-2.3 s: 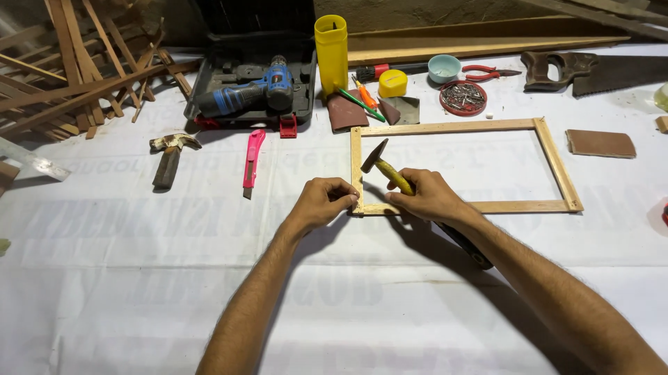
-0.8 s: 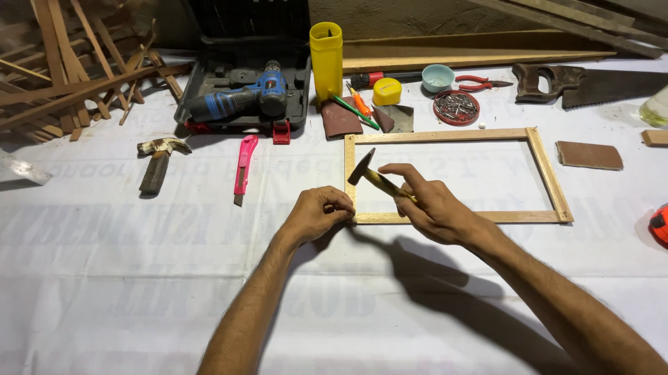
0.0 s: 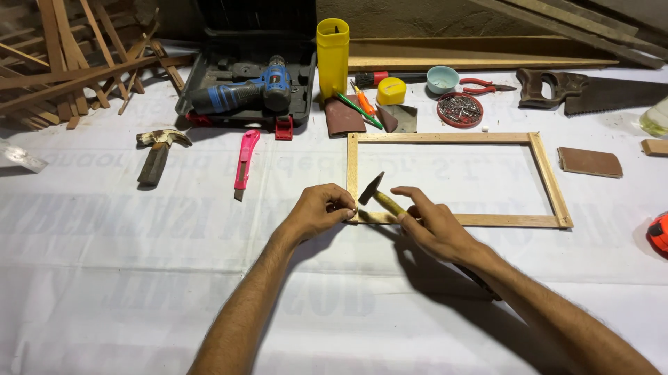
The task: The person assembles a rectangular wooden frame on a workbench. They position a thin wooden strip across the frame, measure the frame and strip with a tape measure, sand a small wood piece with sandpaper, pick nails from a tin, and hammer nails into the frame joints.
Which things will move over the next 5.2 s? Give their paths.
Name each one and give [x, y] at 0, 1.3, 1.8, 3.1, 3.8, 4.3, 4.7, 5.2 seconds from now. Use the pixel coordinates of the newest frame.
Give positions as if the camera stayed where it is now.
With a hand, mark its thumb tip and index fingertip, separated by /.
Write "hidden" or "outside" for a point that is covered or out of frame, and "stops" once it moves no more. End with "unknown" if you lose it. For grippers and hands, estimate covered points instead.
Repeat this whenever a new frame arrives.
yellow and black handled hammer: [426, 231] [414, 240] [415, 243] [545, 258] [647, 325] [650, 314] stops
folded sandpaper piece: [590, 162] [590, 162] [590, 162] [590, 162] [590, 162] [596, 164] [591, 156] [624, 164]
left hand: [352, 214]/[351, 211] [350, 228]/[344, 200] [351, 230]/[342, 199] [451, 206]/[440, 180] [570, 229]/[578, 214] [570, 169]/[575, 153] [561, 164]/[573, 146] [594, 151]/[606, 146]
right hand: [400, 217]/[391, 194] [393, 237]/[369, 206] [394, 235]/[371, 202] [534, 220]/[529, 196] [623, 276]/[628, 267] [618, 184]/[626, 180] [597, 176]/[614, 161] [627, 187]/[628, 164]

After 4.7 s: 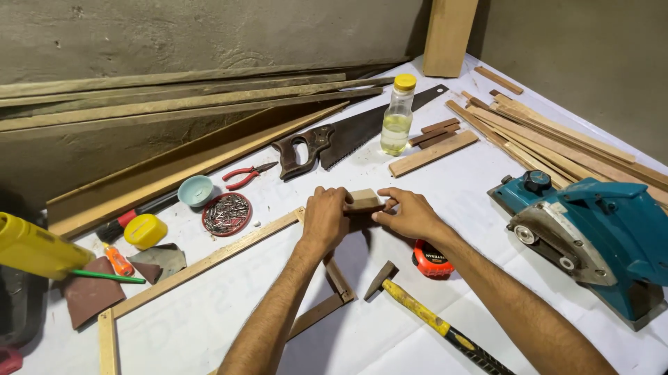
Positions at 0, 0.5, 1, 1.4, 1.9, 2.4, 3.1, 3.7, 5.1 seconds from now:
folded sandpaper piece: [361, 201] [350, 248] outside outside outside outside outside outside outside
rectangular wooden frame: [221, 310] [221, 310] [221, 310] [221, 310] [221, 310] [221, 310] [246, 345] [255, 341] outside
left hand: [345, 218]/[343, 198] [316, 254]/[314, 255] outside outside outside outside outside outside outside
right hand: [375, 217]/[384, 190] [376, 257]/[366, 231] outside/[240, 337] outside outside outside [345, 288]/[349, 259] [355, 280]/[357, 255] outside

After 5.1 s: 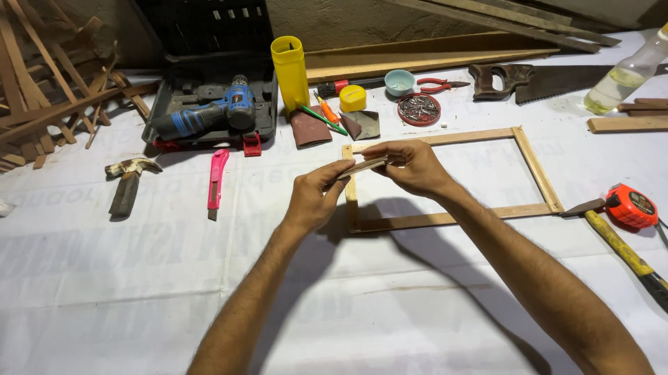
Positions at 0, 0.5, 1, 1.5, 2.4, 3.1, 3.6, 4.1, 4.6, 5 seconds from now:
folded sandpaper piece: [362, 167] [357, 208] [350, 182] [344, 179] [350, 198] [344, 170] [341, 206] [342, 188] [339, 171] [356, 206]
left hand: [346, 179]/[351, 163] [335, 218]/[356, 196] [333, 194]/[346, 173] [325, 192]/[339, 169] [325, 212]/[344, 189] [327, 181]/[338, 164] [322, 220]/[335, 200] [322, 205]/[337, 183] [318, 190]/[333, 167] [330, 225]/[349, 205]
right hand: [375, 167]/[365, 152] [379, 221]/[359, 197] [379, 194]/[352, 179] [372, 193]/[344, 174] [380, 215]/[351, 195] [378, 181]/[345, 164] [369, 221]/[342, 202] [383, 208]/[344, 185] [377, 191]/[342, 167] [395, 222]/[359, 205]

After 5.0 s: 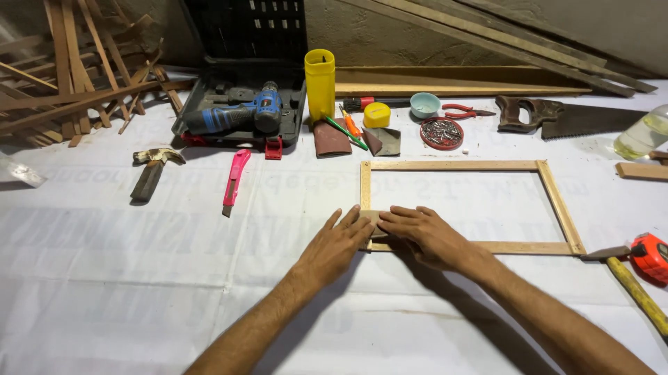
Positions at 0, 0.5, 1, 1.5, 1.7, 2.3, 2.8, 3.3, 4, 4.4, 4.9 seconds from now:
folded sandpaper piece: [375, 224] [368, 190] [365, 191] [360, 213] [358, 189] [357, 192] [403, 165] [406, 158] [334, 190] [303, 197] [316, 202]
left hand: [346, 241]/[368, 223] [344, 205]/[365, 185] [341, 205]/[364, 190] [341, 228]/[358, 212] [343, 202]/[358, 187] [342, 204]/[350, 199] [311, 169]/[331, 149] [288, 137]/[302, 127] [315, 175]/[315, 151] [285, 183]/[286, 168] [308, 190]/[312, 175]
right hand: [414, 244]/[378, 223] [404, 205]/[367, 189] [400, 208]/[371, 195] [388, 230]/[366, 208] [400, 210]/[362, 186] [393, 211]/[362, 194] [423, 179]/[410, 159] [427, 161]/[411, 155] [347, 176]/[341, 170] [310, 188]/[314, 182] [330, 178]/[326, 173]

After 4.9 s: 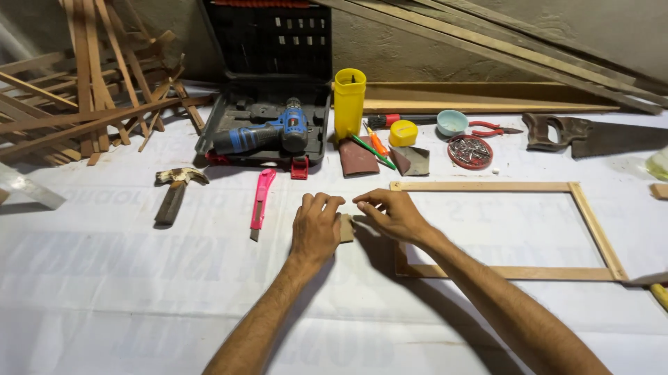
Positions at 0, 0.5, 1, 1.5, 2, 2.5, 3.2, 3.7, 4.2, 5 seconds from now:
folded sandpaper piece: [342, 228] [323, 220] stops
orange tape measure: outside outside outside outside outside outside outside outside [543, 230] [486, 183]
rectangular wooden frame: [501, 230] [501, 230] [494, 223] [496, 228] [492, 233] [486, 225] stops
left hand: [337, 219]/[342, 203] [400, 217]/[379, 203] [399, 215]/[381, 209] [400, 215]/[382, 210] [398, 219]/[380, 214] [532, 222]/[518, 197] [656, 273]/[656, 242] outside/[664, 216] [523, 229]/[514, 222] [402, 173]/[397, 173]
right hand: [360, 206]/[355, 200] [421, 271]/[413, 247] [423, 272]/[418, 258] [421, 275]/[416, 261] [420, 282]/[413, 267] [554, 269]/[548, 246] outside [663, 278]/outside [529, 243]/[528, 214] [472, 194]/[468, 181]

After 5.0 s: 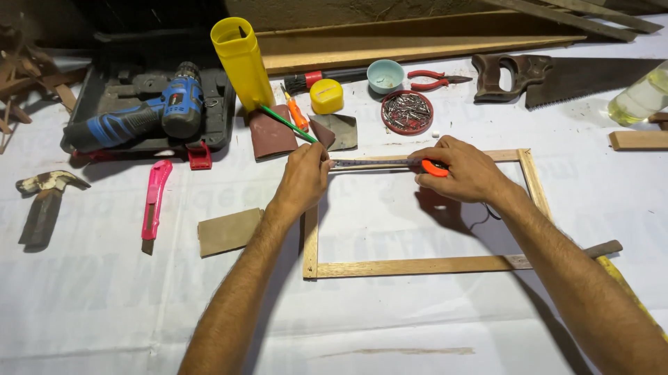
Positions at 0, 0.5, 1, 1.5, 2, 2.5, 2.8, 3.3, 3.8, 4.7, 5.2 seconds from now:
orange tape measure: [434, 168] [435, 174] [537, 222] outside outside stops
rectangular wooden frame: [426, 215] [426, 215] [426, 215] [426, 215] [426, 215] [426, 215] [417, 224] [413, 221] [412, 224] [419, 217] [419, 217]
left hand: [332, 162]/[326, 162] [332, 167]/[325, 166] [489, 199]/[478, 191] [660, 265]/[662, 252] [586, 240]/[590, 222] [374, 206]/[363, 190] [317, 207]/[293, 199] [313, 206]/[292, 200] [314, 208]/[292, 203] [351, 185]/[317, 169] outside
right hand: [418, 181]/[417, 162] [418, 189]/[417, 165] [516, 250]/[532, 214] [656, 294]/outside [579, 263]/[595, 238] [522, 232]/[554, 210] [525, 223]/[538, 212] [524, 221]/[538, 202] [525, 221]/[535, 201] [636, 163]/[633, 162] outside

